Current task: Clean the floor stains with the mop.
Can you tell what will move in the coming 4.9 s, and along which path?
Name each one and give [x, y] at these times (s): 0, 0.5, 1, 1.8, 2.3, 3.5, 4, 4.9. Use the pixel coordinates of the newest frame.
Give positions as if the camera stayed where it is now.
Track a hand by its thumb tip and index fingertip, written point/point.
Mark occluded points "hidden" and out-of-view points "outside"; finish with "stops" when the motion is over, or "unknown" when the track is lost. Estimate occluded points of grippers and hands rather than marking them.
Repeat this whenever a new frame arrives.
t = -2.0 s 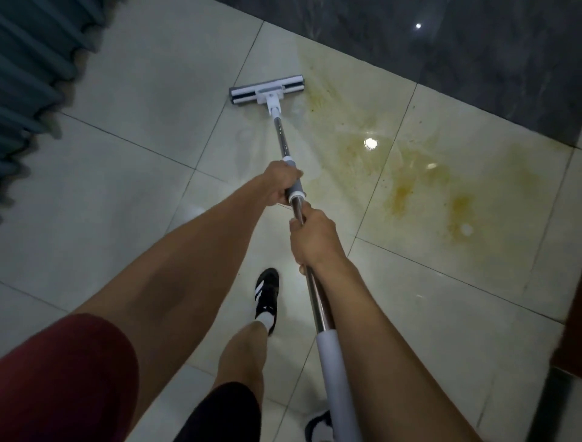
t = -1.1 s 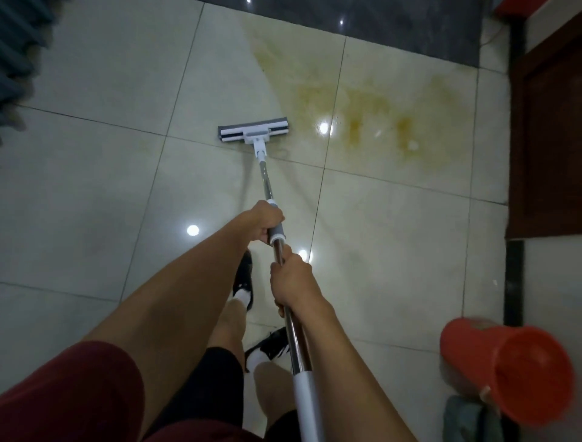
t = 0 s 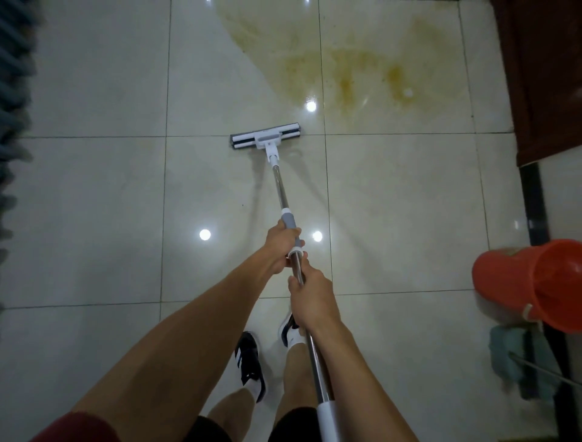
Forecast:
white sponge mop with metal handle: [295, 246] [285, 131] [250, 9] outside outside [290, 59] outside outside
left hand: [300, 231]/[298, 230] [289, 125]/[288, 129] [257, 13]/[256, 17] outside outside [298, 67]/[296, 69] outside outside/[262, 6]
right hand: [294, 274]/[296, 255] [285, 143]/[284, 143] [247, 9]/[246, 15] outside outside [280, 56]/[285, 59] outside outside

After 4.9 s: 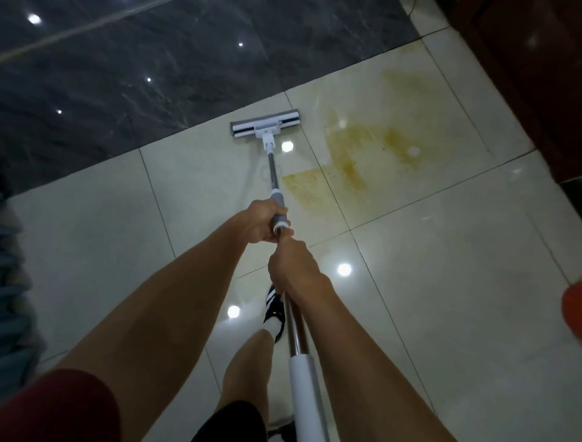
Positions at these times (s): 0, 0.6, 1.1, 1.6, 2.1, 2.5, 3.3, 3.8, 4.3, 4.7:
white sponge mop with metal handle: [281, 221] [358, 391] [370, 369] [363, 218] [359, 132] [351, 190] [363, 333] [404, 204] [456, 90] [490, 29]
left hand: [287, 212]/[285, 216] [359, 368]/[357, 367] [373, 350]/[367, 342] [368, 213]/[365, 212] [363, 126]/[362, 129] [357, 185]/[353, 189] [372, 322]/[364, 315] [407, 200]/[406, 200] [458, 90]/[453, 92] [485, 24]/[488, 31]
right hand: [282, 260]/[286, 234] outside/[369, 410] [370, 419]/[373, 393] [360, 238]/[363, 233] [357, 142]/[352, 145] [346, 206]/[345, 208] [358, 372]/[359, 357] [402, 219]/[399, 216] [460, 93]/[451, 98] [497, 35]/[487, 43]

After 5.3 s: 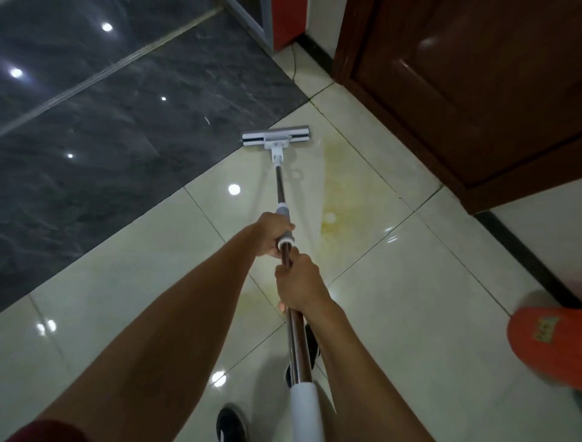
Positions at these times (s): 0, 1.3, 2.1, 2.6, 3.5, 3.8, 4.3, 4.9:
white sponge mop with metal handle: [286, 237] [298, 233] outside [318, 420] [381, 227] [364, 285] [284, 430] outside
left hand: [292, 228]/[292, 232] [298, 221]/[304, 225] [308, 428]/[306, 417] [330, 392]/[325, 382] [381, 211]/[385, 220] [369, 276]/[368, 274] [298, 417]/[293, 416] outside
right hand: [282, 266]/[281, 261] [299, 256]/[300, 250] outside outside [385, 242]/[378, 244] [364, 313]/[360, 298] outside outside

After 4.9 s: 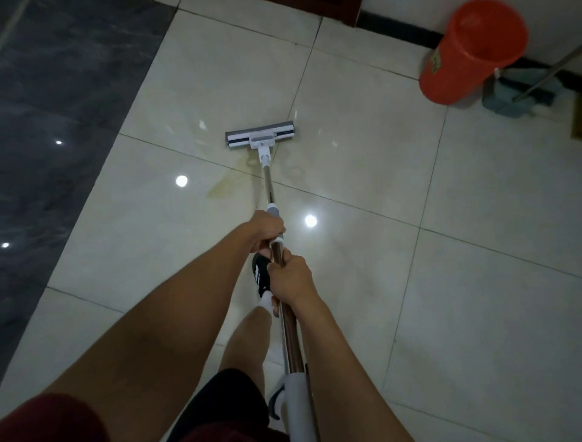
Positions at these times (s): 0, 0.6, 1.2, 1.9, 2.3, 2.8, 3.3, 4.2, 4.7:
white sponge mop with metal handle: [276, 237] [292, 326] [299, 283] [345, 392] [321, 359] [249, 235] [234, 243] outside outside
left hand: [284, 229]/[278, 234] [298, 312]/[295, 310] [306, 271]/[300, 268] [348, 368]/[343, 367] [322, 337]/[322, 338] [255, 224]/[252, 223] [244, 233]/[239, 236] outside outside/[349, 439]
right hand: [274, 263]/[272, 261] [292, 361]/[290, 350] [305, 328]/[303, 303] outside/[349, 428] [335, 418]/[322, 390] [253, 269]/[249, 251] [242, 280]/[238, 255] outside outside

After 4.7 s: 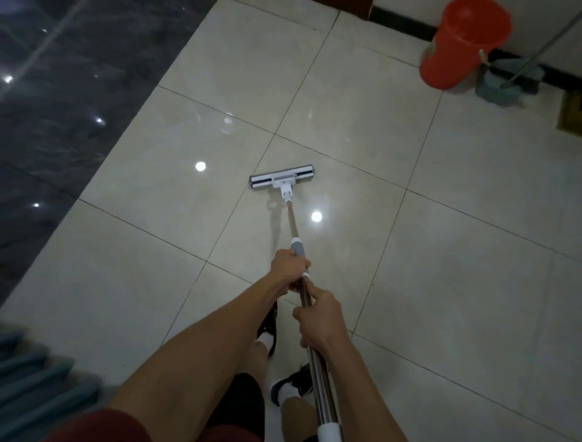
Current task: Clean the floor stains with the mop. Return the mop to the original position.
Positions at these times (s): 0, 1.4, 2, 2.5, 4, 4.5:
white sponge mop with metal handle: [302, 272] [312, 17] outside outside outside outside
left hand: [309, 264]/[305, 266] [315, 21]/[312, 29] outside outside outside outside
right hand: [302, 313]/[299, 276] [317, 15]/[315, 17] outside outside outside outside

